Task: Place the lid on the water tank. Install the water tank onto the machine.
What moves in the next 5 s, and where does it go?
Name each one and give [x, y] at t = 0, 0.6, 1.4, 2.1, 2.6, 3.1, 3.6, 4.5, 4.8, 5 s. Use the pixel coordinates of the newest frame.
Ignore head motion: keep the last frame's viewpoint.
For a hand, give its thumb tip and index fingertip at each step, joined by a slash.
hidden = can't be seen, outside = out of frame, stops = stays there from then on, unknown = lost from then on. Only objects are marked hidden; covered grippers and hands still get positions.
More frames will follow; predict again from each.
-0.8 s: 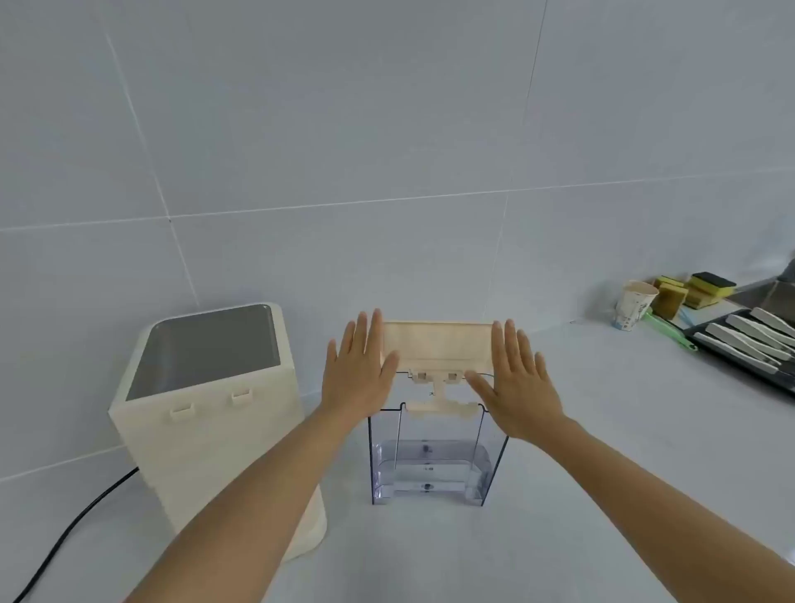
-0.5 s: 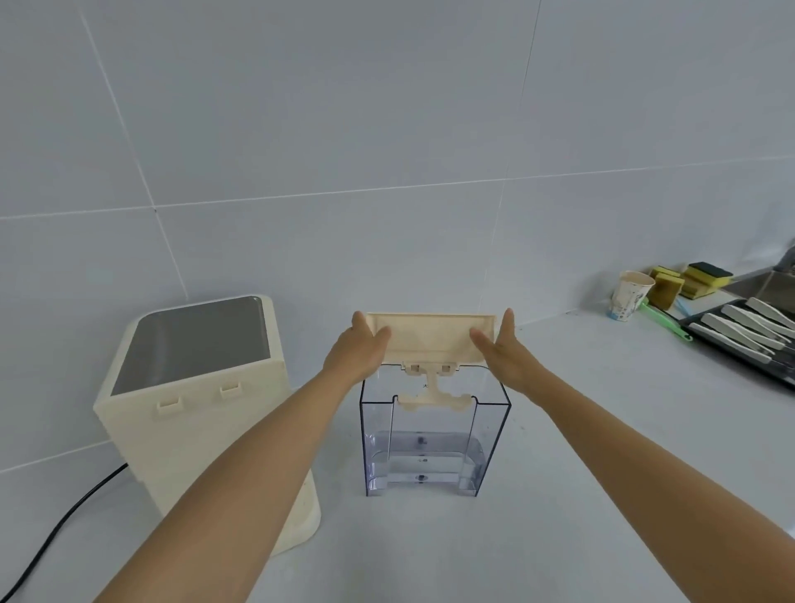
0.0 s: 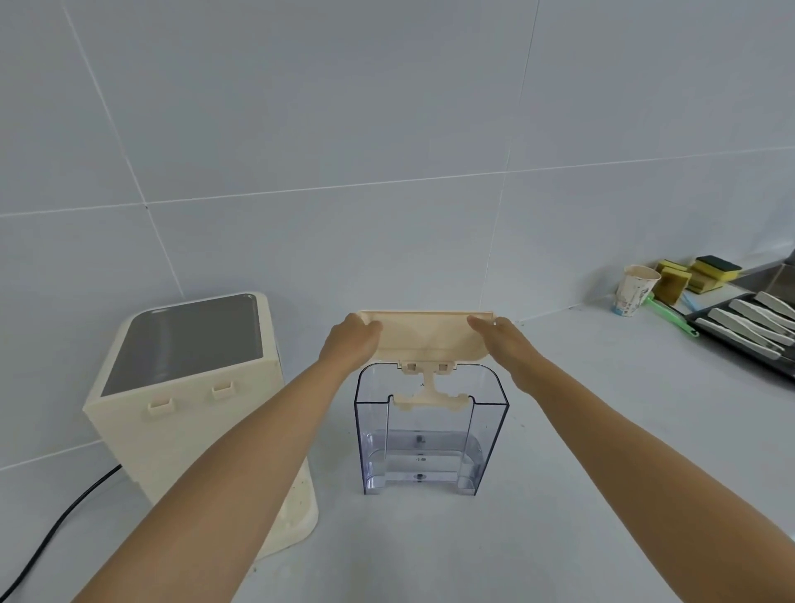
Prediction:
cream tank lid: [426, 336] [430, 357] [431, 384] [430, 385] [428, 383] [422, 393] [402, 392] [405, 387] stops
clear plastic water tank: [426, 438] [426, 438] [426, 438] [426, 438] [431, 446] [424, 477] [396, 476] [403, 478] [411, 456] [409, 450]
left hand: [373, 323]/[361, 326] [384, 371]/[365, 355] [375, 433]/[357, 389] [397, 403]/[341, 381] [399, 386]/[363, 391] [397, 359]/[405, 347] [387, 341]/[376, 325] [414, 448]/[413, 433] [396, 441]/[394, 420] [379, 415]/[382, 373]
right hand: [469, 317]/[484, 324] [482, 365]/[495, 354] [481, 436]/[493, 399] [478, 361]/[504, 342] [461, 381]/[470, 378] [423, 417]/[440, 428] [435, 372]/[450, 397] [399, 349]/[399, 346] [444, 361]/[431, 350] [468, 374]/[440, 362]

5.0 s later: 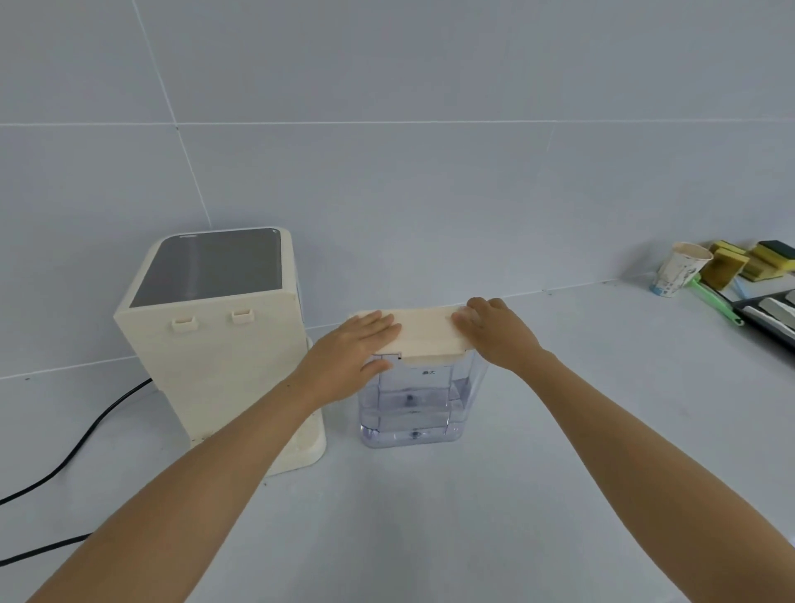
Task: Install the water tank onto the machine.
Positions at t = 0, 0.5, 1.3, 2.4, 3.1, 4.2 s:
cream tank lid: [422, 332] [420, 332] [426, 333] [228, 293] [212, 295] [216, 320]
clear plastic water tank: [417, 398] [411, 398] [414, 397] [236, 384] [221, 385] [224, 404]
left hand: [391, 356]/[399, 317] [389, 359]/[374, 292] [393, 377]/[371, 322] [200, 363]/[163, 301] [175, 368]/[150, 306] [179, 389]/[161, 331]
right hand: [485, 328]/[459, 314] [456, 328]/[485, 295] [443, 389]/[457, 335] [271, 354]/[291, 298] [247, 361]/[271, 305] [249, 378]/[281, 319]

